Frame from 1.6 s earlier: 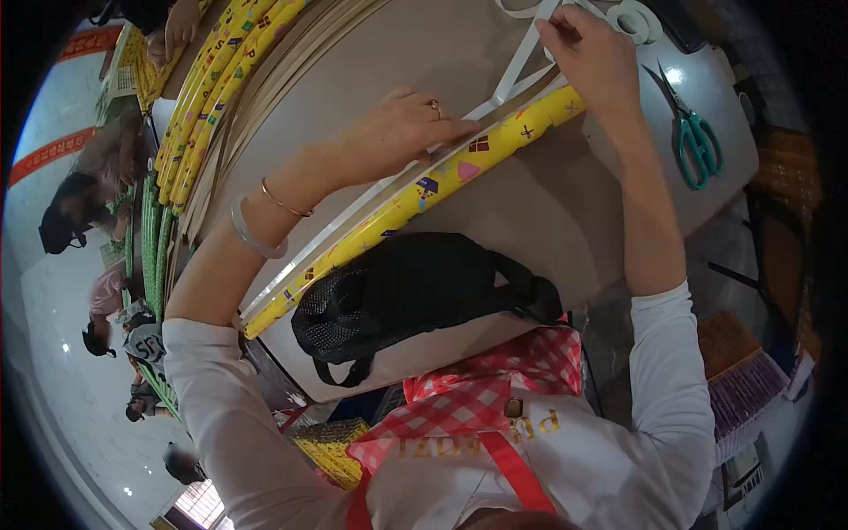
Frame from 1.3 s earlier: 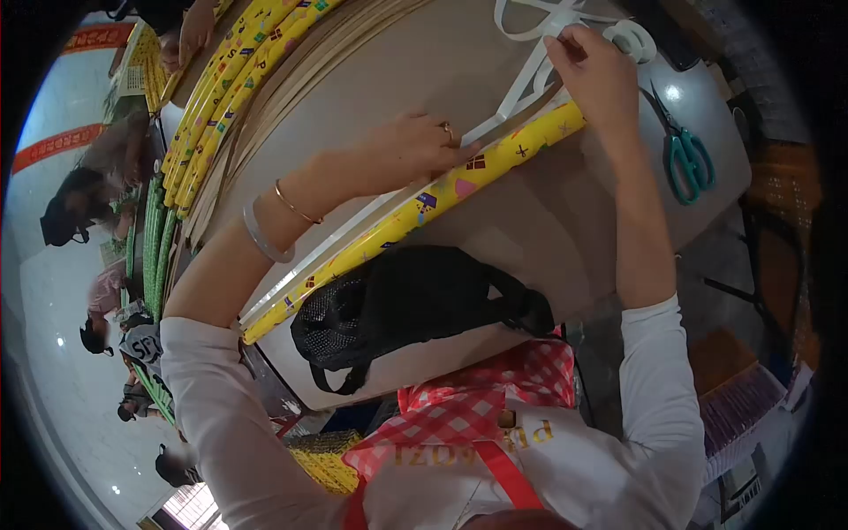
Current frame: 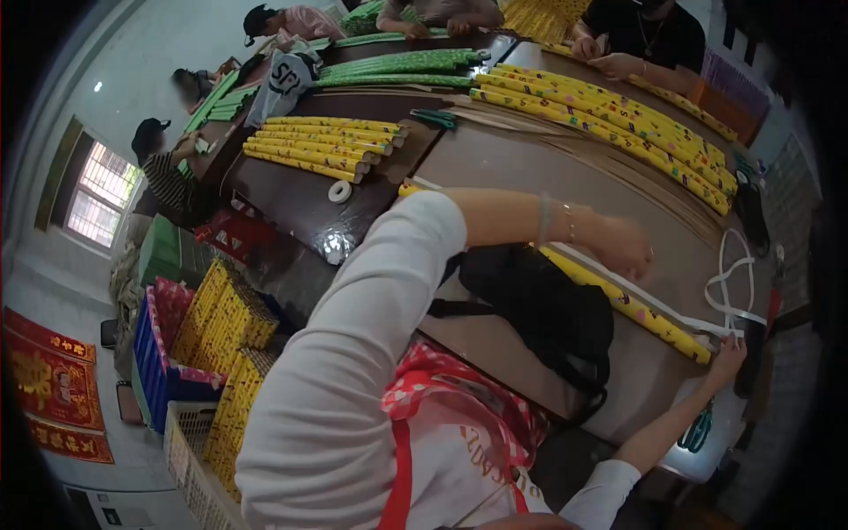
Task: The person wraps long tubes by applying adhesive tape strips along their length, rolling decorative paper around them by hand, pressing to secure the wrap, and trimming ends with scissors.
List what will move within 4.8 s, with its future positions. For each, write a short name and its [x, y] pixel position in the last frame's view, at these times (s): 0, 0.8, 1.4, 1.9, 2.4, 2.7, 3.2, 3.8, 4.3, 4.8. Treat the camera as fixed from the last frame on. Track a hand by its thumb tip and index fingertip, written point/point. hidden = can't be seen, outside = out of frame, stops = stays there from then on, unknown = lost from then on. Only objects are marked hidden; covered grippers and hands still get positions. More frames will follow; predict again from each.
yellow patterned tube: [563, 262] [553, 256] [560, 266] [581, 280] [571, 276] [573, 278] [579, 284] stops
white tape backing strip: [722, 331] [629, 274] [629, 274] [629, 274] [628, 265] [705, 273] [708, 315] [713, 315] [715, 310] [695, 290]
left hand: [626, 277]/[632, 277] [476, 230]/[492, 220] [480, 229]/[494, 221] [580, 280]/[588, 274] [590, 274]/[589, 271] [607, 279]/[606, 276] [619, 295]/[621, 292] [653, 301]/[659, 296] [665, 304]/[666, 301] [670, 295]/[674, 291]
right hand: [733, 332]/[738, 336] [658, 338]/[668, 322] [638, 325]/[645, 311] [635, 325]/[642, 311] [642, 282]/[648, 268] [713, 295]/[714, 286] [731, 310]/[733, 298] [734, 315]/[733, 307] [716, 308]/[727, 291] [678, 298]/[680, 289]

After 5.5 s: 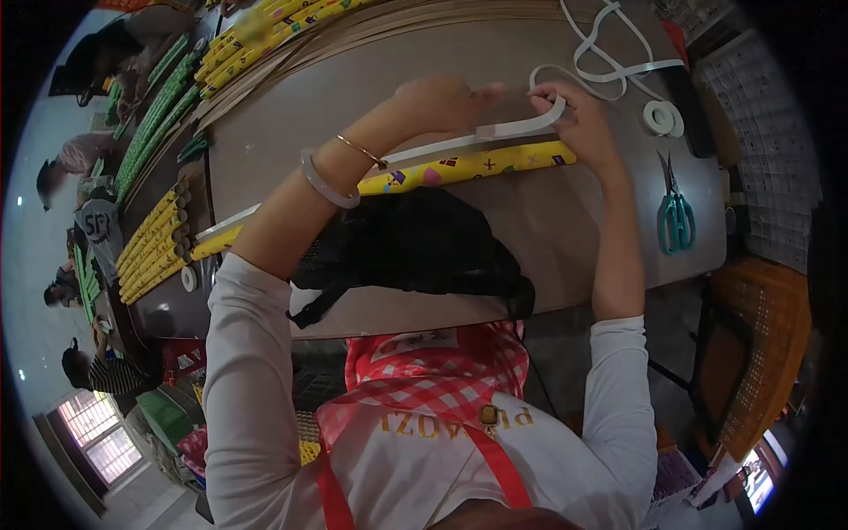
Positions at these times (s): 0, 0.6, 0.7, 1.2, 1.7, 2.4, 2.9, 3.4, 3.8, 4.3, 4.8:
white tape backing strip: [554, 111] [526, 87] [524, 85] [553, 114] [551, 125] [558, 126] [601, 115] [628, 106] [653, 101] [640, 81] [619, 70]
left hand: [485, 112]/[466, 111] [506, 123]/[506, 134] [512, 126]/[508, 135] [489, 141]/[483, 126] [481, 144]/[477, 124] [481, 149]/[477, 130] [480, 147]/[476, 129] [483, 149]/[478, 130] [484, 147]/[478, 129] [484, 150]/[479, 131] [479, 144]/[478, 126]
right hand: [538, 106]/[533, 94] [519, 129]/[529, 115] [516, 129]/[528, 116] [528, 120]/[532, 117] [529, 119]/[534, 116] [532, 115]/[542, 116] [564, 105]/[571, 105] [589, 99]/[593, 101] [624, 96]/[623, 99] [659, 87]/[664, 84] [537, 104]/[523, 101]

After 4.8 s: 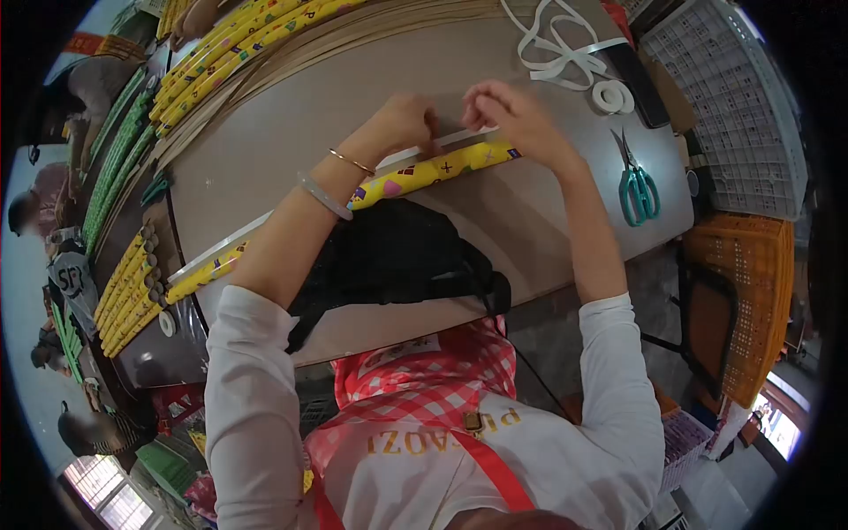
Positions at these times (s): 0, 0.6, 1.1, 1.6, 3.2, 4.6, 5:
right hand: [484, 102]/[470, 100] [556, 101]/[546, 97] [524, 117]/[510, 110] [525, 123]/[514, 114] [520, 113]/[506, 106] [561, 118]/[523, 102] [536, 124]/[498, 118]

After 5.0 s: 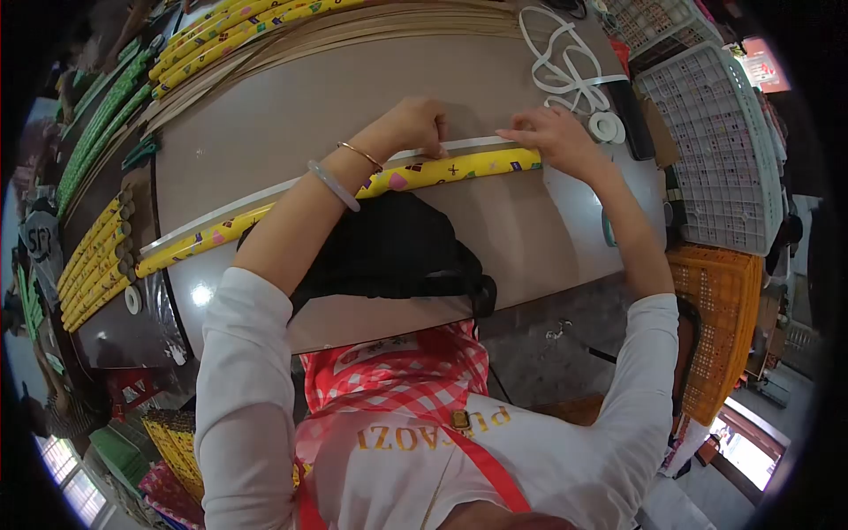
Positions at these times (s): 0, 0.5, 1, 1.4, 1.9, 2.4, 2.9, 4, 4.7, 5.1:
yellow patterned tube: [368, 185] [368, 185] [368, 185] [368, 185] [369, 185] [339, 183] [312, 184] [316, 181] [344, 183] [337, 189]
left hand: [441, 160]/[439, 140] [442, 159]/[439, 139] [443, 159]/[440, 139] [443, 160]/[440, 140] [442, 157]/[442, 137] [430, 72]/[425, 75] [206, 234]/[200, 209] [211, 239]/[205, 218] [212, 247]/[211, 225] [215, 250]/[214, 223]
right hand: [536, 142]/[503, 132] [541, 132]/[515, 116] [517, 145]/[507, 138] [518, 142]/[509, 131] [499, 173]/[491, 145] [494, 176]/[490, 151] [520, 171]/[518, 145] [520, 170]/[520, 142] [523, 180]/[521, 156] [528, 176]/[525, 152]

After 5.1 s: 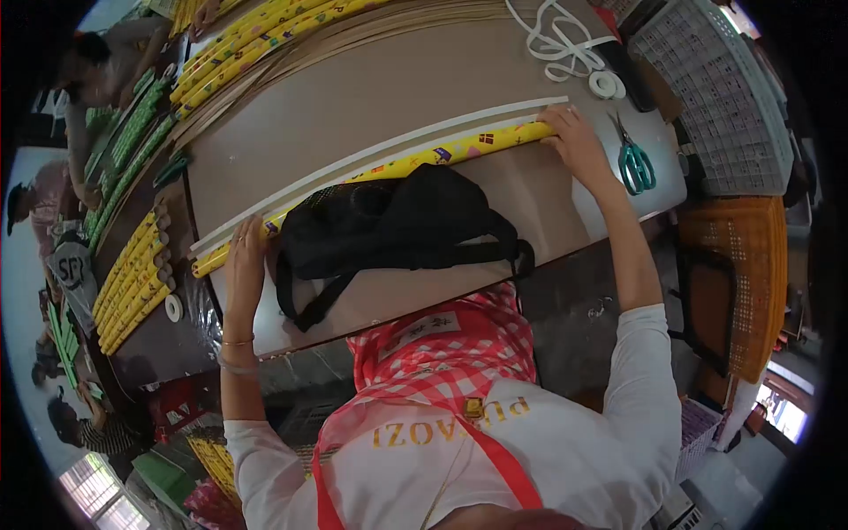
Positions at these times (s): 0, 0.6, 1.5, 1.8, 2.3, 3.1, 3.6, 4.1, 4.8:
yellow patterned tube: [374, 175] [352, 175] [390, 173] [394, 170] [391, 168] [379, 165] [380, 148] [377, 129] [375, 131]
left hand: [260, 244]/[258, 217] [263, 241]/[255, 218] [272, 241]/[267, 219] [272, 238]/[267, 212] [271, 239]/[269, 207] [276, 230]/[267, 210] [279, 202]/[263, 178] [282, 173]/[260, 146] unknown
right hand: [548, 139]/[541, 118] [551, 133]/[540, 110] [564, 140]/[565, 119] [562, 137]/[561, 114] [557, 137]/[557, 111] [560, 128]/[558, 107] [548, 107]/[543, 93] [480, 120]/[479, 83] [575, 101]/[597, 81]

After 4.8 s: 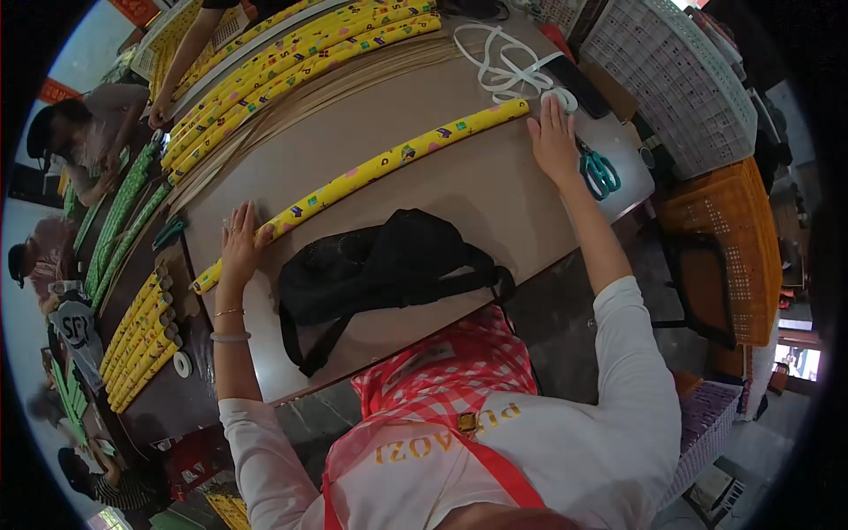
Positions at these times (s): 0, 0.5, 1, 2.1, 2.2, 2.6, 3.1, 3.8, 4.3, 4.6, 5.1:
yellow patterned tube: [347, 184] [344, 186] [341, 194] [330, 206] [331, 205] [329, 206] [331, 207] [360, 194] [366, 191] [362, 192] [355, 197]
right hand: [527, 122]/[544, 98] [514, 124]/[531, 101] [523, 114]/[555, 93] [411, 187]/[382, 170] [408, 187]/[380, 176] [410, 191]/[387, 184] [406, 183]/[383, 165] [407, 182]/[387, 155] [407, 186]/[386, 155] [399, 187]/[382, 150] [396, 180]/[376, 147]

